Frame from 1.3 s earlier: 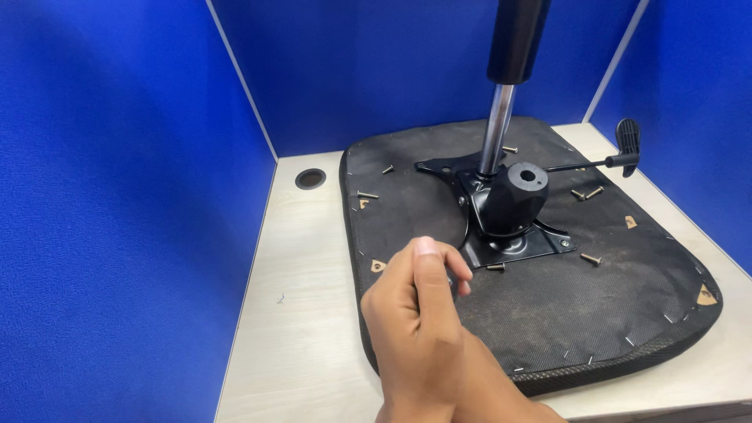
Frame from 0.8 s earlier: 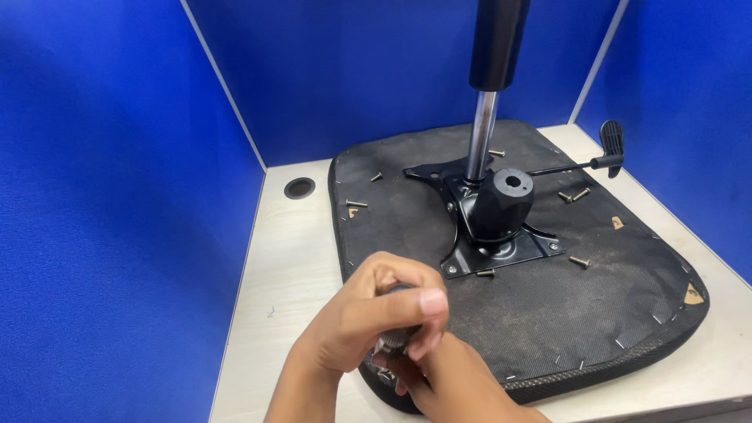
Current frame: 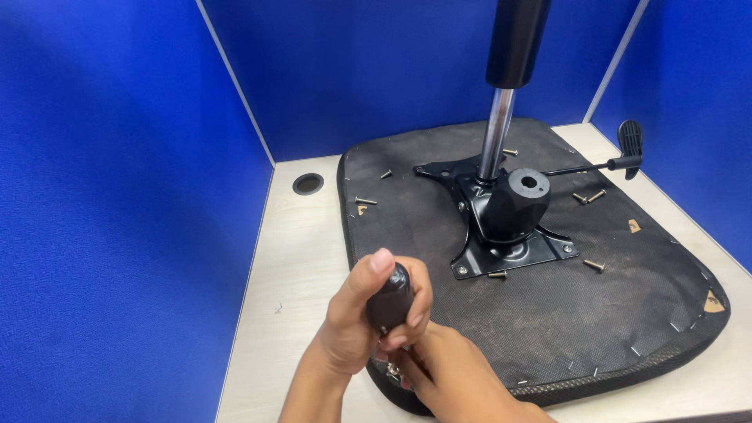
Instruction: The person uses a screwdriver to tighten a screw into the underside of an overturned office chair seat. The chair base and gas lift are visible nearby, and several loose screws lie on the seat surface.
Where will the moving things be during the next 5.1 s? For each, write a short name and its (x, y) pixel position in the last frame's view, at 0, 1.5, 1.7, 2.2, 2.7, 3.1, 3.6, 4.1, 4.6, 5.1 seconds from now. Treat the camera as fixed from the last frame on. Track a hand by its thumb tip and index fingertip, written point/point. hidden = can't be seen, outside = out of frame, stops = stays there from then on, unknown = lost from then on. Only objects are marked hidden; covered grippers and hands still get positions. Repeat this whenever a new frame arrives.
black-handled screwdriver: (389, 315) (376, 296) (368, 309) (393, 319) (395, 320) (387, 317) (361, 327) (386, 320) (385, 291) (401, 312)
left hand: (382, 251)/(406, 318) (404, 275)/(379, 252) (325, 273)/(368, 259) (389, 277)/(412, 307) (383, 260)/(389, 259) (351, 255)/(397, 275) (334, 275)/(359, 281) (353, 264)/(394, 259) (403, 266)/(377, 243) (377, 256)/(412, 252)
right hand: (400, 359)/(396, 352) (391, 374)/(396, 360) (387, 373)/(394, 361) (397, 376)/(396, 348) (396, 375)/(402, 358) (393, 377)/(400, 359) (389, 376)/(396, 362) (390, 374)/(400, 361) (393, 375)/(397, 358) (391, 348)/(385, 297)

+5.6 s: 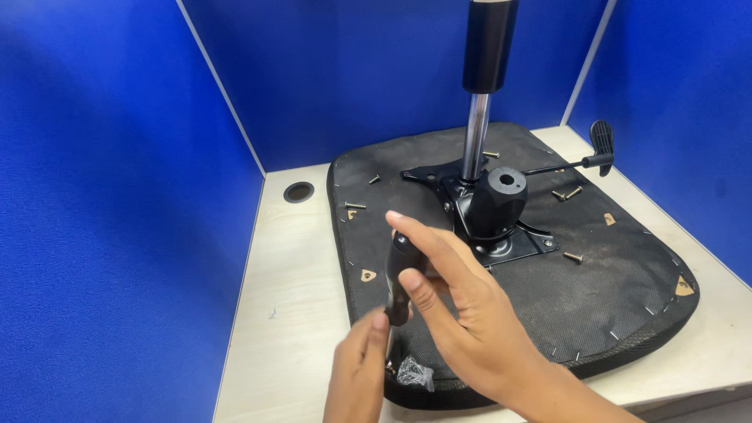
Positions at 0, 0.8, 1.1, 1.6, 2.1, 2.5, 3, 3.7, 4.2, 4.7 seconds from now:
black-handled screwdriver: (398, 298) (372, 312) (365, 306) (362, 301) (362, 294) (387, 300) (383, 299) (379, 290) (375, 303) (396, 302)
left hand: (381, 310)/(404, 301) (394, 366)/(383, 353) (390, 366)/(377, 355) (388, 370)/(377, 354) (388, 373)/(376, 356) (387, 372)/(377, 354) (387, 370)/(374, 351) (390, 373)/(377, 352) (390, 371)/(378, 353) (390, 377)/(380, 358)
right hand: (404, 277)/(391, 219) (370, 290)/(352, 265) (380, 288)/(352, 260) (368, 280)/(340, 248) (378, 278)/(344, 250) (377, 295)/(378, 259) (383, 279)/(377, 249) (394, 279)/(375, 255) (379, 292)/(367, 248) (410, 293)/(390, 244)

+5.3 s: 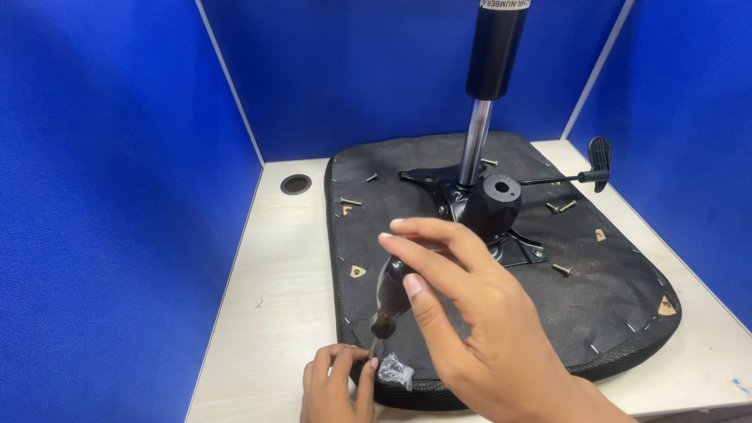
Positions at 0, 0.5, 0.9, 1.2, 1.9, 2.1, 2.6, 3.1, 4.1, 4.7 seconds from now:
black-handled screwdriver: (388, 310) (376, 308) (355, 301) (348, 302) (345, 289) (348, 289) (363, 289) (330, 293) (348, 301) (351, 298)
right hand: (413, 287)/(390, 248) (399, 289)/(371, 250) (344, 305)/(337, 253) (353, 299)/(331, 254) (345, 288)/(331, 237) (338, 282)/(329, 236) (336, 269)/(350, 235) (312, 289)/(304, 269) (349, 272)/(346, 238) (341, 298)/(317, 245)

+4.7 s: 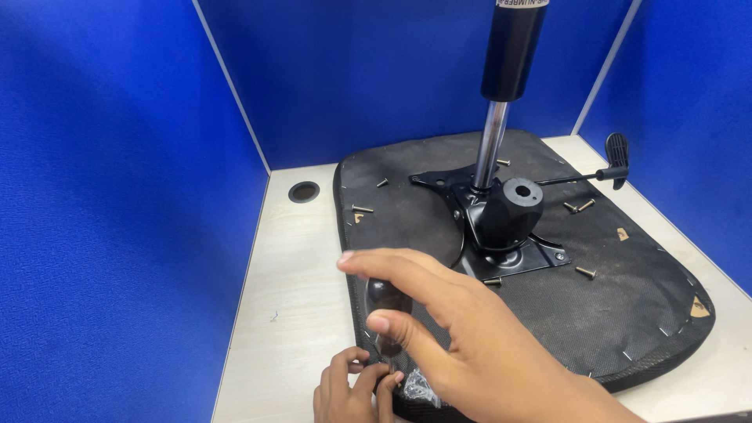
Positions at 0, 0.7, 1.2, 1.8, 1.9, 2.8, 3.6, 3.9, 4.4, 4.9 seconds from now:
black-handled screwdriver: (388, 322) (400, 320) (399, 319) (407, 317) (408, 314) (400, 323) (397, 319) (375, 319) (372, 313) (361, 315)
right hand: (378, 323)/(347, 267) (399, 308)/(363, 265) (410, 300)/(370, 274) (394, 294)/(397, 262) (417, 281)/(407, 251) (370, 307)/(400, 281) (352, 296)/(364, 303) (394, 308)/(372, 269) (371, 286)/(359, 270) (342, 293)/(334, 288)

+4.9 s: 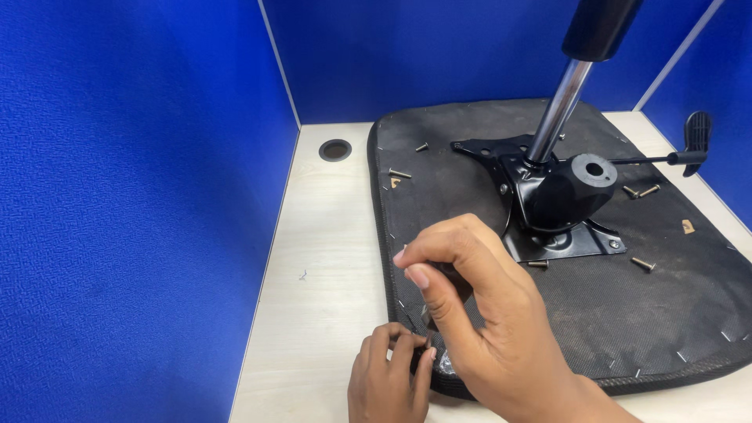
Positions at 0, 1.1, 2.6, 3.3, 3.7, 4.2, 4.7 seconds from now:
black-handled screwdriver: (438, 300) (425, 297) (437, 298) (447, 315) (479, 334) (548, 382) (553, 340)
left hand: (432, 355)/(421, 343) (431, 355)/(418, 342) (438, 355)/(415, 340) (427, 353)/(421, 348) (430, 357)/(424, 348) (445, 362)/(436, 350) (453, 359)/(442, 342)
right hand: (417, 271)/(407, 264) (395, 286)/(397, 253) (407, 280)/(413, 226) (430, 295)/(426, 255) (446, 308)/(481, 278) (550, 357)/(559, 356) (605, 320)/(580, 321)

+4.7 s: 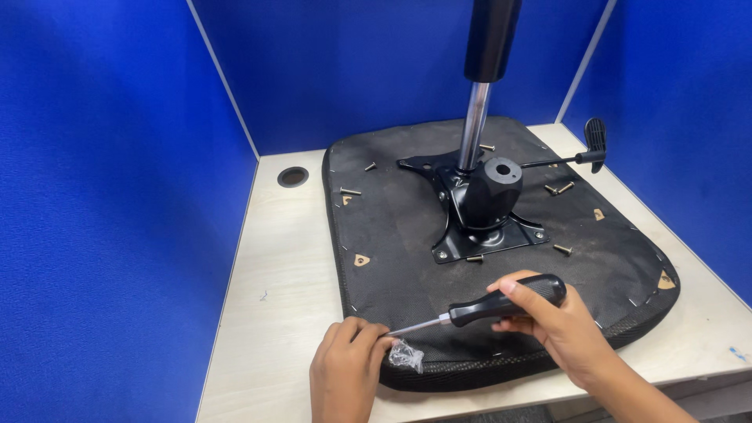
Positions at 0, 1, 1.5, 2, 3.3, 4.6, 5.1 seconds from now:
black-handled screwdriver: (476, 310) (447, 259) (447, 255) (443, 242) (460, 268) (439, 223) (386, 183)
metal screw: (350, 192) (332, 196) (324, 202) (353, 237) (355, 262) stops
left hand: (393, 340)/(384, 327) (326, 195)/(316, 183) (328, 192)/(320, 197) (358, 220)/(350, 223) (351, 255)/(354, 246) (354, 263)/(353, 257) (354, 264)/(354, 257)
right hand: (512, 285)/(497, 291) (466, 270)/(492, 255) (468, 266)/(491, 253) (465, 255)/(488, 245) (483, 278)/(503, 266) (455, 213)/(477, 192) (387, 159)/(412, 132)

